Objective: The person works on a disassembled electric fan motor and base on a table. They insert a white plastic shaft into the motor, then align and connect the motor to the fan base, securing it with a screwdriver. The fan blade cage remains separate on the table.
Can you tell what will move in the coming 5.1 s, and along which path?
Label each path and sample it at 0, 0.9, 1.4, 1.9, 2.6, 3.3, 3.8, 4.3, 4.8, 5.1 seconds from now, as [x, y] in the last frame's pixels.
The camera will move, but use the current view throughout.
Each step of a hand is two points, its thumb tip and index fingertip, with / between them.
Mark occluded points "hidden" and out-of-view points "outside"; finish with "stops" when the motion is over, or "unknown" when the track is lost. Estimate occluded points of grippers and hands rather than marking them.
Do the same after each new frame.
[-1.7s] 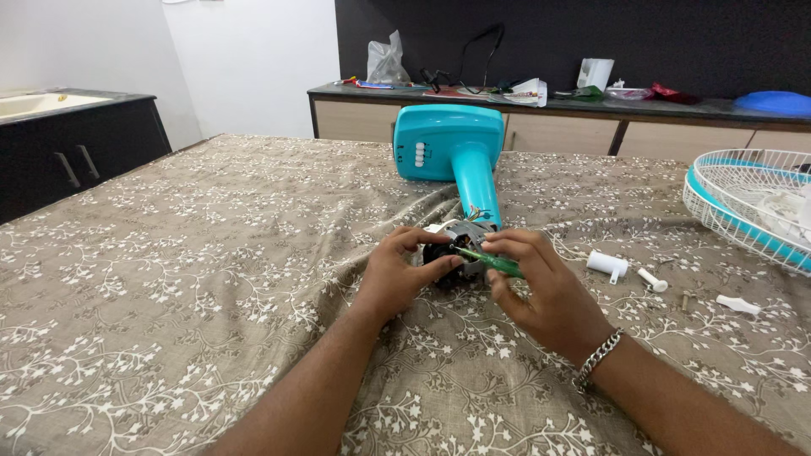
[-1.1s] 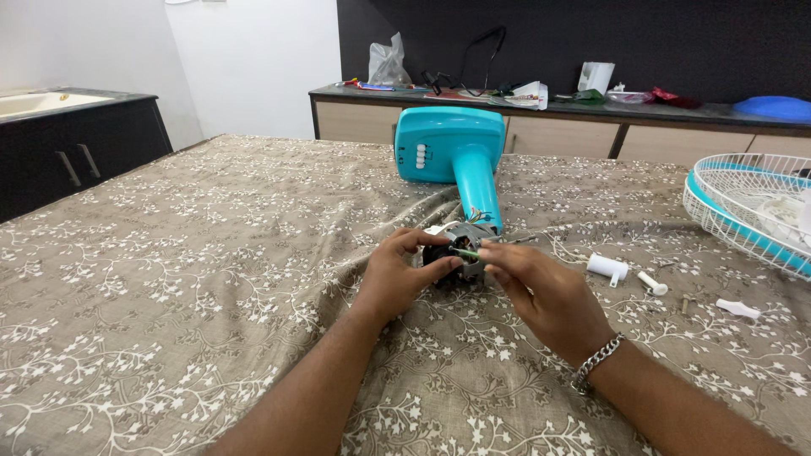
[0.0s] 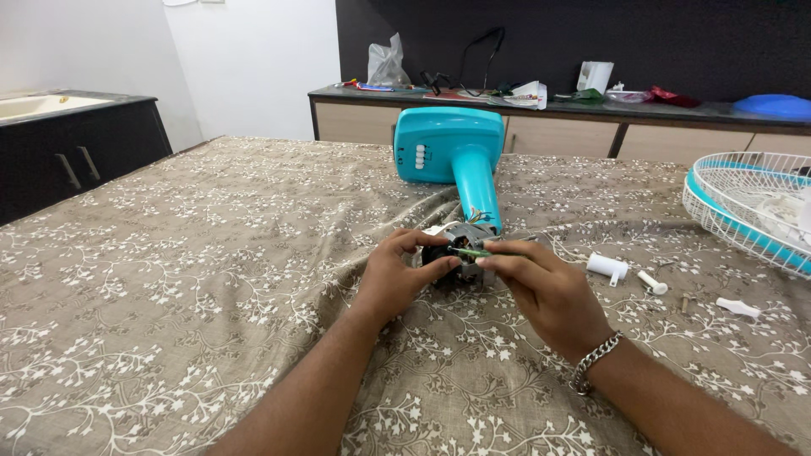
green screwdriver: [479, 255] [474, 255] [498, 265] [521, 240] [607, 301] stops
white plastic shaft with knob: [651, 281] [651, 281] [651, 281] [651, 281] [651, 281] [651, 281] [651, 281] [651, 281] [651, 281] [641, 265]
left hand: [455, 266]/[443, 245] [452, 265]/[442, 244] [453, 265]/[443, 246] [455, 265]/[443, 241] [430, 229]/[425, 235] [420, 239]/[427, 245] [425, 239]/[423, 241] [422, 241]/[423, 239] [430, 236]/[416, 241] [438, 222]/[436, 236]
right hand: [497, 277]/[485, 257] [489, 277]/[488, 255] [487, 275]/[506, 265] [519, 230]/[513, 244] [590, 299]/[611, 301] [515, 230]/[522, 231] [484, 231]/[483, 251] [481, 232]/[490, 242] [483, 231]/[483, 250] [531, 223]/[533, 237]

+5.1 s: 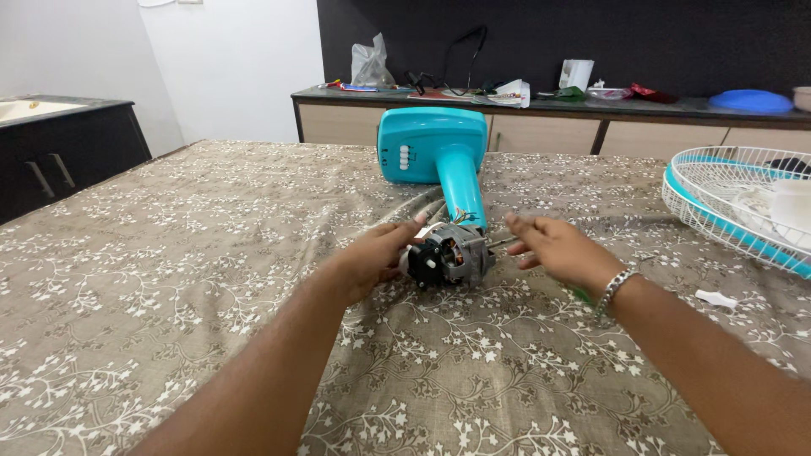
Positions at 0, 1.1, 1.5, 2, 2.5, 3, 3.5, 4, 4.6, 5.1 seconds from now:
white plastic shaft with knob: [622, 260] [589, 212] [479, 270] [481, 270] [481, 317] [488, 318] [503, 268] [488, 264] [481, 274] [480, 278]
fan motor assembly: [447, 256] [462, 263] stops
left hand: [422, 223]/[421, 237] [460, 320]/[459, 249] [468, 314]/[455, 251] [467, 308]/[455, 250] [462, 306]/[456, 250] stops
right hand: [514, 221]/[517, 236] [595, 203]/[590, 227] [484, 267]/[480, 269] [485, 274]/[482, 266] [477, 286]/[471, 279] [464, 333]/[467, 307] [488, 273]/[482, 262] [499, 273]/[501, 241] [489, 288]/[484, 277] [487, 290]/[483, 277]

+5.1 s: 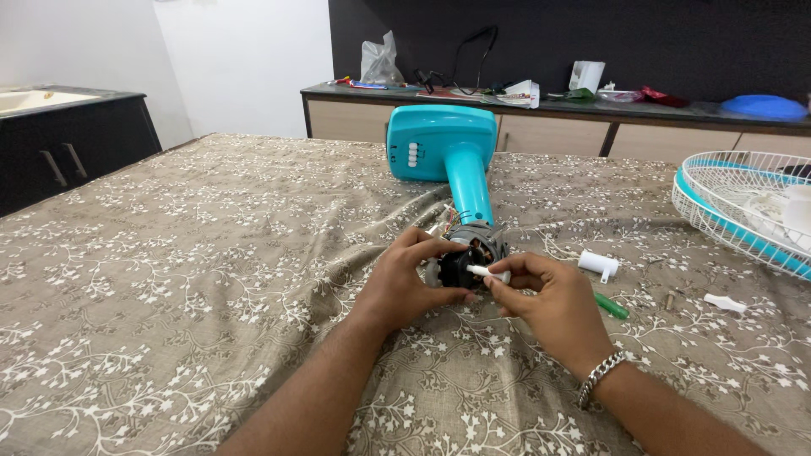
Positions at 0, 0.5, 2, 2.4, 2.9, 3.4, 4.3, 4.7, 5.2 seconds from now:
left hand: [467, 301]/[464, 247] [468, 303]/[463, 248] [466, 312]/[464, 235] [465, 313]/[464, 237] [464, 308]/[462, 235] [463, 308]/[463, 235] [463, 311]/[464, 235] [465, 313]/[464, 236] [463, 277]/[452, 230]
right hand: [494, 285]/[491, 272] [491, 286]/[490, 272] [501, 288]/[498, 264] [498, 277]/[507, 280] [475, 303]/[483, 259] [484, 291]/[491, 258] [491, 280]/[489, 273] [491, 283]/[490, 272] [488, 285]/[486, 267]

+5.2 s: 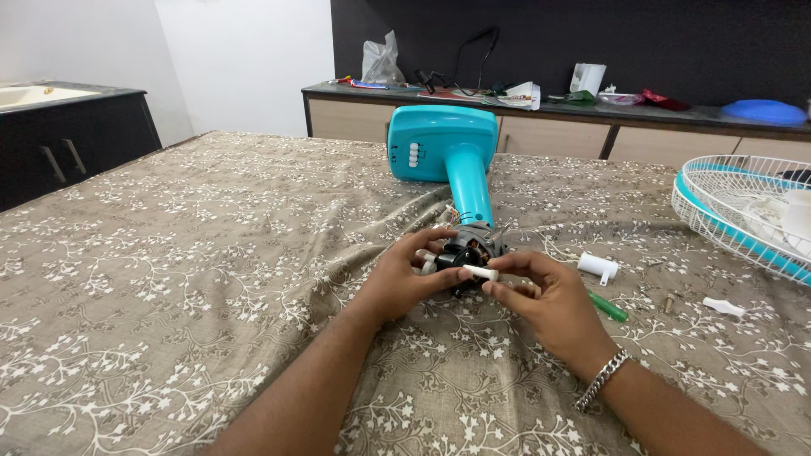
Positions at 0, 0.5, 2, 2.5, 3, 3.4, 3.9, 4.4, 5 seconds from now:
left hand: [464, 278]/[454, 231] [459, 278]/[451, 239] [454, 280]/[439, 250] [432, 250]/[428, 236] [429, 251]/[423, 238] [430, 250]/[422, 238] [430, 250]/[422, 238] [431, 251]/[422, 238] [420, 228]/[419, 236]

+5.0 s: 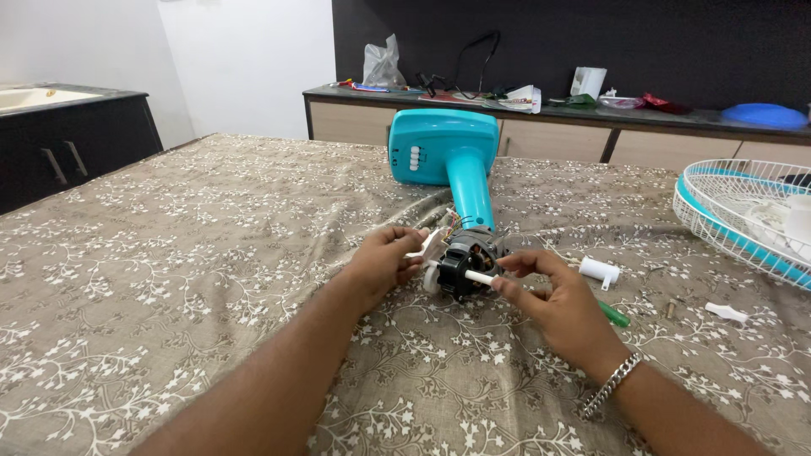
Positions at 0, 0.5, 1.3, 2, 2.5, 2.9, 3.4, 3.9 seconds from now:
white plastic shaft with knob: [482, 277] [445, 289] [444, 324] [525, 323] [571, 300] [582, 302] [576, 284] hidden
fan motor assembly: [465, 263] [434, 268] [427, 287] [488, 272] [531, 257] [537, 273] [531, 268] [527, 277]
turquoise fan base: [451, 156] [451, 156] [395, 141] [373, 133] [266, 187] [280, 220] [280, 221] [270, 227]
left hand: [424, 232]/[423, 240] [375, 185]/[372, 194] [422, 184]/[405, 201] [423, 156]/[414, 172] [389, 182]/[374, 182] [404, 221]/[368, 220] [392, 231]/[350, 233] [386, 229]/[354, 231]
right hand: [502, 286]/[501, 271] [472, 245]/[479, 240] [416, 269]/[426, 246] [499, 254]/[486, 226] [553, 231]/[529, 217] [543, 246]/[529, 230] [527, 241]/[518, 226] [488, 307]/[484, 254]

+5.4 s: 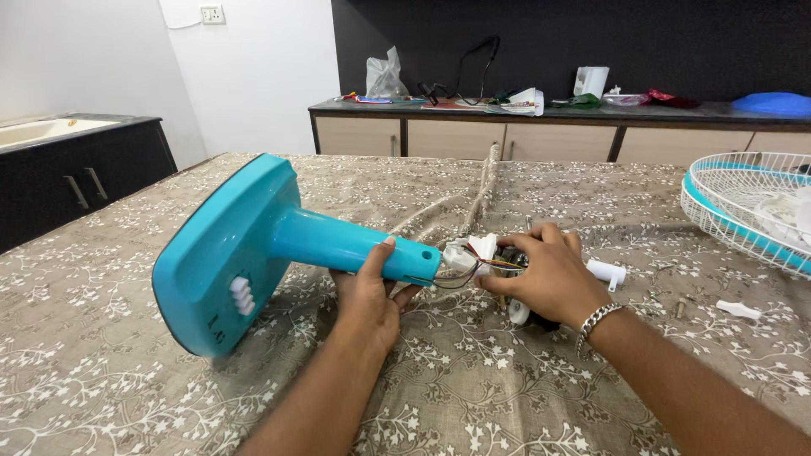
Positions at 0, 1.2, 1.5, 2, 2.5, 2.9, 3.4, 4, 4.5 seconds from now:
fan motor assembly: [520, 276] [515, 279] [512, 276] [514, 276] [516, 275] [519, 277] [519, 276] [515, 276] [497, 278]
turquoise fan base: [266, 246] [271, 241] [263, 237] [277, 234] [252, 229] [294, 224] [354, 209] [338, 216] [323, 217]
left hand: [392, 244]/[357, 241] [383, 246]/[343, 245] [381, 248]/[346, 238] [353, 233]/[360, 228] [354, 215]/[321, 257] [366, 228]/[313, 269] [388, 238]/[346, 252] [376, 227]/[379, 237] [375, 225]/[344, 236]
right hand: [481, 287]/[507, 245] [475, 302]/[499, 252] [474, 302]/[494, 257] [477, 303]/[491, 253] [475, 301]/[496, 252] [476, 291]/[497, 248] [484, 270]/[500, 247] [492, 260]/[488, 236] [459, 297]/[457, 269]

